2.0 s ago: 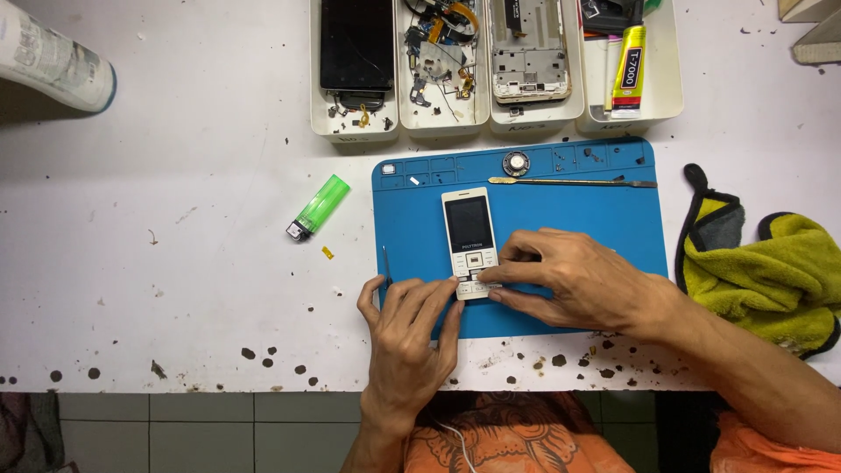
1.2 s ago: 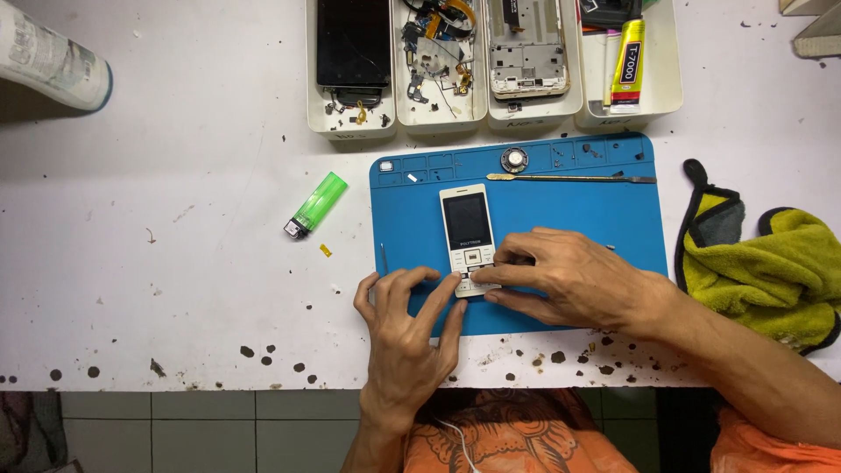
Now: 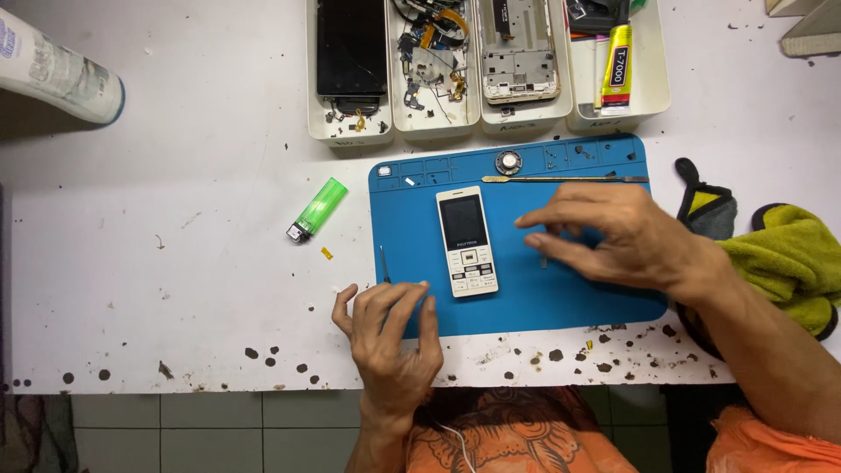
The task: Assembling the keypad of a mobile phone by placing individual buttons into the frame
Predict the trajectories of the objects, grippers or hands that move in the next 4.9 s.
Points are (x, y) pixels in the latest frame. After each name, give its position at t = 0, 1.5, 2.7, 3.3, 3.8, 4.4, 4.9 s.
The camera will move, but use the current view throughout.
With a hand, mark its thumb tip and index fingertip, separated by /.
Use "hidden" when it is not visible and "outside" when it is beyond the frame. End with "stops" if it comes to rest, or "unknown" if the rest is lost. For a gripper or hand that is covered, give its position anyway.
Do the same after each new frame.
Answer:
left hand: (430, 296)/(427, 291) (471, 318)/(459, 198) (416, 280)/(400, 211) (367, 288)/(368, 267) (378, 296)/(374, 275) (384, 295)/(378, 275) (388, 280)/(385, 256)
right hand: (534, 248)/(520, 229) (555, 252)/(537, 238) (559, 254)/(537, 233) (558, 252)/(541, 242) (558, 244)/(539, 227) (542, 239)/(516, 222) (531, 238)/(520, 223)

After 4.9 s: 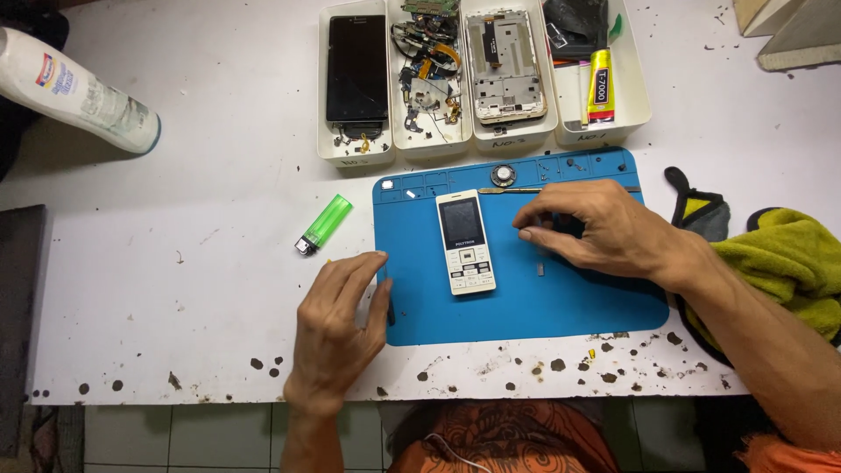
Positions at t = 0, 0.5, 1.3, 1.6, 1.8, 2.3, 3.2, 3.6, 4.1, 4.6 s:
small white keypad button: hidden hidden (507, 213) (505, 212) (504, 213) (504, 217) (493, 234) (482, 248) (459, 267) (450, 271)
left hand: (387, 280)/(384, 256) (412, 211)/(423, 197) (414, 217)/(424, 202) (415, 218)/(426, 205) (416, 218)/(426, 205) (416, 219)/(427, 206) (418, 218)/(422, 206) (414, 218)/(423, 208) (413, 221)/(427, 215) (410, 221)/(425, 219)
right hand: (525, 240)/(514, 226) (518, 224)/(507, 222) (513, 220)/(506, 219) (515, 218)/(506, 215) (516, 217)/(504, 213) (518, 219)/(506, 209) (508, 244)/(499, 229) (496, 257)/(487, 243) (468, 272)/(462, 260) (462, 280)/(455, 265)

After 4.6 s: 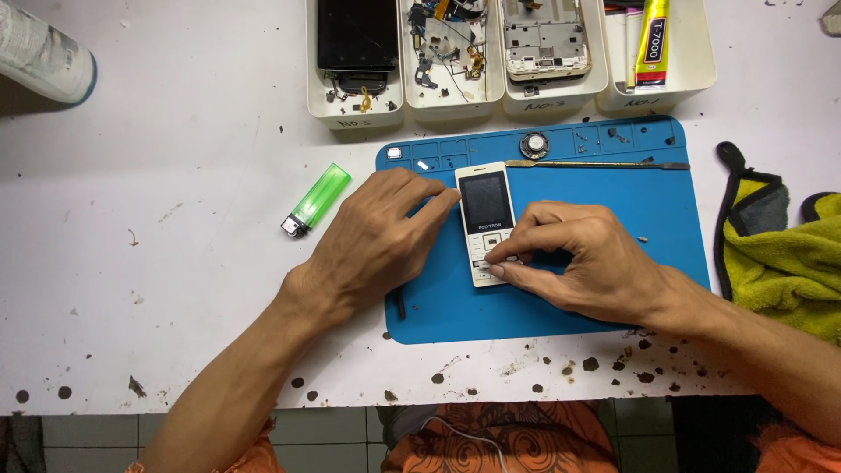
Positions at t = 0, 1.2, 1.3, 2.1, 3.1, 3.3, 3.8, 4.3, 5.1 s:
white keypad mobile phone: (489, 225) (487, 225) (487, 225) (488, 225) (487, 225) (488, 225) (488, 225) (486, 227) (499, 238)
left hand: (431, 201)/(451, 199) (433, 261)/(463, 261) (433, 262)/(469, 262) (433, 259)/(474, 264) (455, 252)/(480, 252) (445, 244)/(476, 249) (446, 242)/(476, 234) (472, 303)/(466, 164) (489, 303)/(484, 172)
right hand: (494, 273)/(486, 256) (485, 274)/(480, 259) (486, 273)/(481, 258) (492, 268)/(483, 255) (506, 277)/(497, 267) (508, 278)/(497, 266) (517, 264)/(510, 238) (516, 297)/(507, 147) (531, 308)/(523, 151)

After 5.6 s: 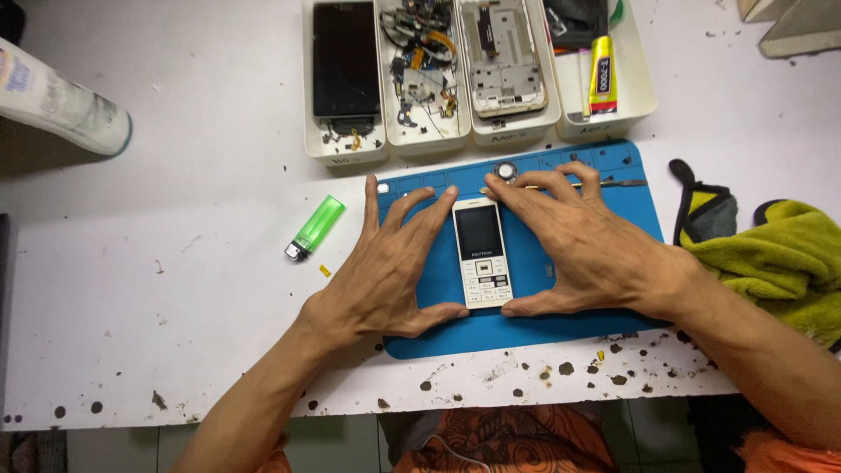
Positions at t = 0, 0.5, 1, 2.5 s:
left hand: (468, 316)/(452, 192) (430, 302)/(429, 259) (412, 319)/(401, 288) (418, 308)/(408, 275)
right hand: (507, 318)/(489, 181) (551, 250)/(531, 209) (571, 236)/(543, 211) (574, 252)/(554, 245)

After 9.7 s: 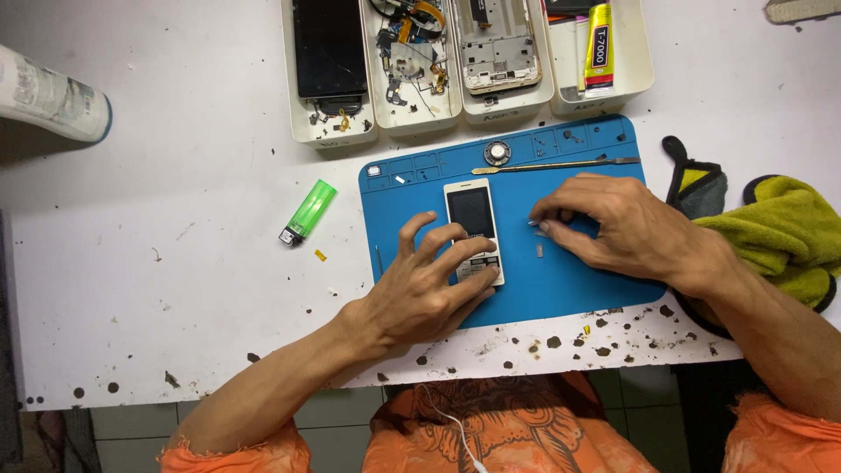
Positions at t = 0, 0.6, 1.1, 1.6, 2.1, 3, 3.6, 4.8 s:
small white keypad button: (534, 223) (499, 255) (494, 261) (490, 262) (490, 262) (486, 262) (486, 263) hidden
left hand: (494, 282)/(492, 273) (464, 278)/(466, 254) (469, 287)/(476, 258) (472, 289)/(479, 266) (474, 293)/(481, 267) (473, 287)/(479, 268) (471, 288)/(478, 271) (447, 238)/(451, 227)
right hand: (542, 229)/(530, 218) (504, 252)/(496, 252) (500, 258)/(497, 257) (500, 262)/(495, 260) (502, 264)/(491, 261) (503, 273)/(500, 267) (507, 271)/(497, 264) (565, 237)/(543, 227)

